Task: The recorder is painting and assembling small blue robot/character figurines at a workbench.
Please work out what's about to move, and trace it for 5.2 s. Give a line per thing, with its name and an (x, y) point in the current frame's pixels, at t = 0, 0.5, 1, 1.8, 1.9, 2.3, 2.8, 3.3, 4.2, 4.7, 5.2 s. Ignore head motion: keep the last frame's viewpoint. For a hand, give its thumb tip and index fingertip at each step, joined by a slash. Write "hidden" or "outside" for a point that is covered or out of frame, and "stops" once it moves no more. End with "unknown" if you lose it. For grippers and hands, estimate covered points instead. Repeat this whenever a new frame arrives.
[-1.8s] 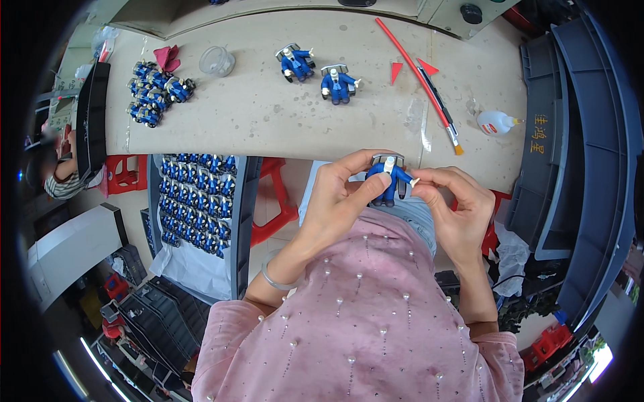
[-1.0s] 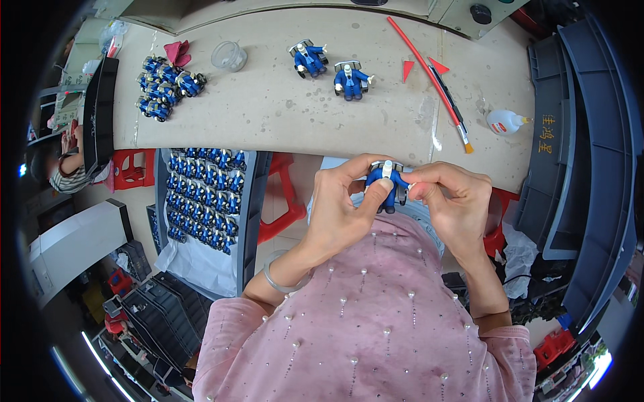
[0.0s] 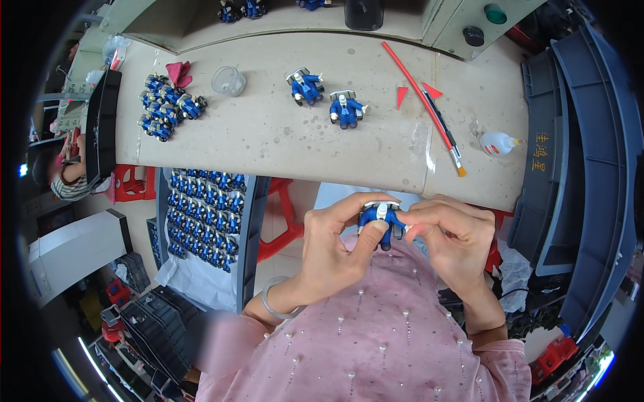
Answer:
blue-suited wheelchair figurine: (382, 222) (379, 220) (378, 205) (369, 190) (375, 194) (376, 226) (374, 234) (371, 214) (386, 201) (377, 186) (381, 181)
left hand: (383, 221)/(391, 203) (380, 217)/(387, 199) (374, 198)/(381, 179) (365, 188)/(367, 166) (367, 191)/(366, 168) (365, 226)/(364, 201) (366, 231)/(363, 211) (359, 203)/(359, 189) (386, 213)/(376, 189) (376, 200)/(373, 162) (379, 208)/(366, 150)
right hand: (416, 221)/(404, 212) (410, 214)/(399, 208) (395, 193)/(393, 186) (372, 226)/(394, 174) (370, 227)/(393, 174) (371, 252)/(394, 197) (370, 260)/(397, 205) (367, 242)/(390, 193) (385, 210)/(400, 203) (369, 213)/(398, 176) (374, 213)/(399, 169)

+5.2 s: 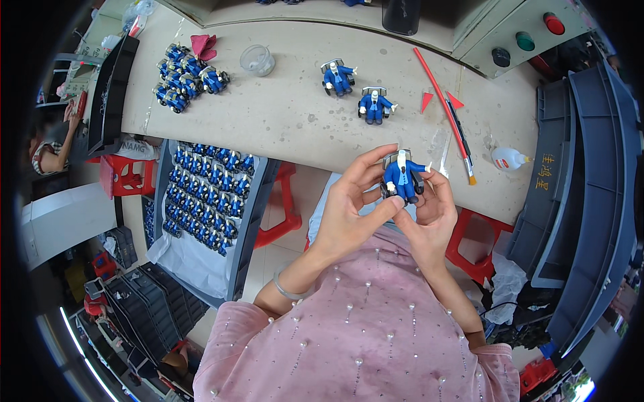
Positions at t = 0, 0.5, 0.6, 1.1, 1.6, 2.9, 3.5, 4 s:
blue-suited wheelchair figurine: (402, 178) (402, 174) (404, 175) (404, 174) (390, 175) (389, 191) (387, 182) (386, 177)
left hand: (399, 203)/(392, 147) (404, 209)/(389, 150) (407, 211)/(392, 151) (401, 200)/(390, 153) (385, 183)/(397, 160) (388, 188)/(395, 173) (386, 181)/(393, 161) (385, 184)/(392, 160)
right hand: (391, 209)/(419, 169) (407, 197)/(410, 166) (417, 195)/(407, 168) (418, 193)/(401, 166) (384, 201)/(408, 166) (405, 199)/(411, 189) (414, 192)/(417, 181) (415, 192)/(418, 181)

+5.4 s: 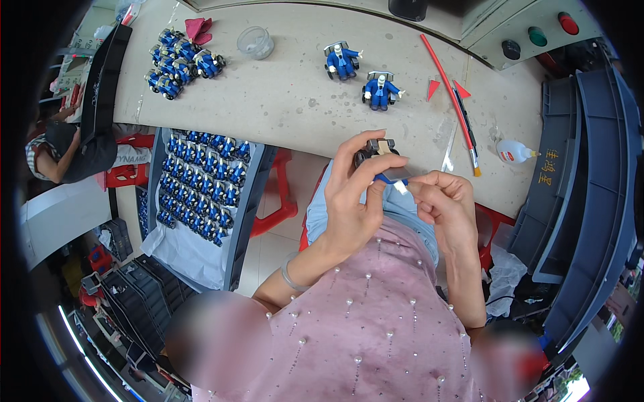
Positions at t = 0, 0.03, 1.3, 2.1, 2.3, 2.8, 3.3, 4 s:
blue-suited wheelchair figurine: (382, 166) (382, 165) (392, 181) stops
black craft knife: (465, 120) (465, 120) (463, 109) (442, 171) (436, 167) stops
left hand: (379, 176)/(396, 160) (378, 175)/(396, 158) (390, 184)/(399, 158) (395, 180)/(398, 145) (398, 181)/(399, 144) stops
right hand: (417, 189)/(407, 184) (418, 188)/(408, 183) (474, 119)/(478, 116) (436, 166)/(435, 163) (431, 164)/(433, 160) (426, 162)/(427, 159) stops

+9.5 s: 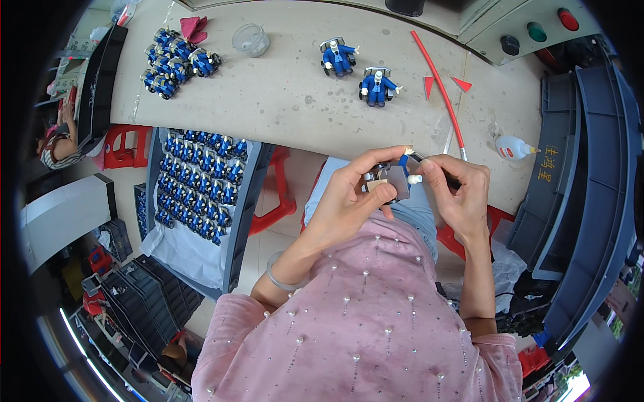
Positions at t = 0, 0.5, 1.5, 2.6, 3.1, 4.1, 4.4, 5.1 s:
black craft knife: (436, 171) (440, 171) (434, 170) (467, 123) stops
red-handled paintbrush: (446, 98) (446, 98) (446, 98) (446, 99) (538, 170) (516, 178) (519, 165) (439, 94)
left hand: (399, 187)/(402, 149) (402, 187)/(406, 151) (400, 185)/(404, 147) (392, 173)/(396, 138) (399, 175)/(399, 139) (389, 180)/(389, 143) (389, 180)/(390, 145) (368, 166)/(396, 150)
right hand: (426, 163)/(421, 163) (428, 165)/(424, 167) (429, 164)/(425, 160) (458, 138)/(465, 122) (484, 154)/(493, 147) (451, 159)/(454, 152) (449, 156)/(448, 146) (426, 152)/(415, 127)

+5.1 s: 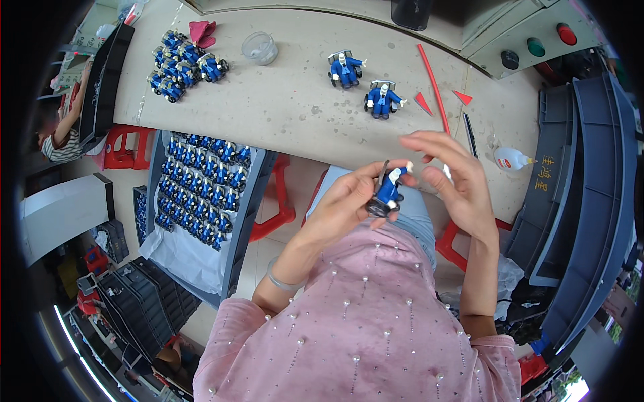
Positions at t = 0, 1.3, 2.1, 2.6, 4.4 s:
blue-suited wheelchair figurine: (387, 191) (390, 165) (380, 161) (375, 160) hidden
left hand: (373, 176)/(399, 161) (395, 194)/(385, 156) (381, 182)/(380, 156) (337, 155)/(384, 157) (184, 230)/(172, 231)
right hand: (429, 163)/(418, 139) (415, 169)/(412, 152) (416, 166)/(414, 144) (421, 165)/(420, 146) (628, 231)/(633, 208)

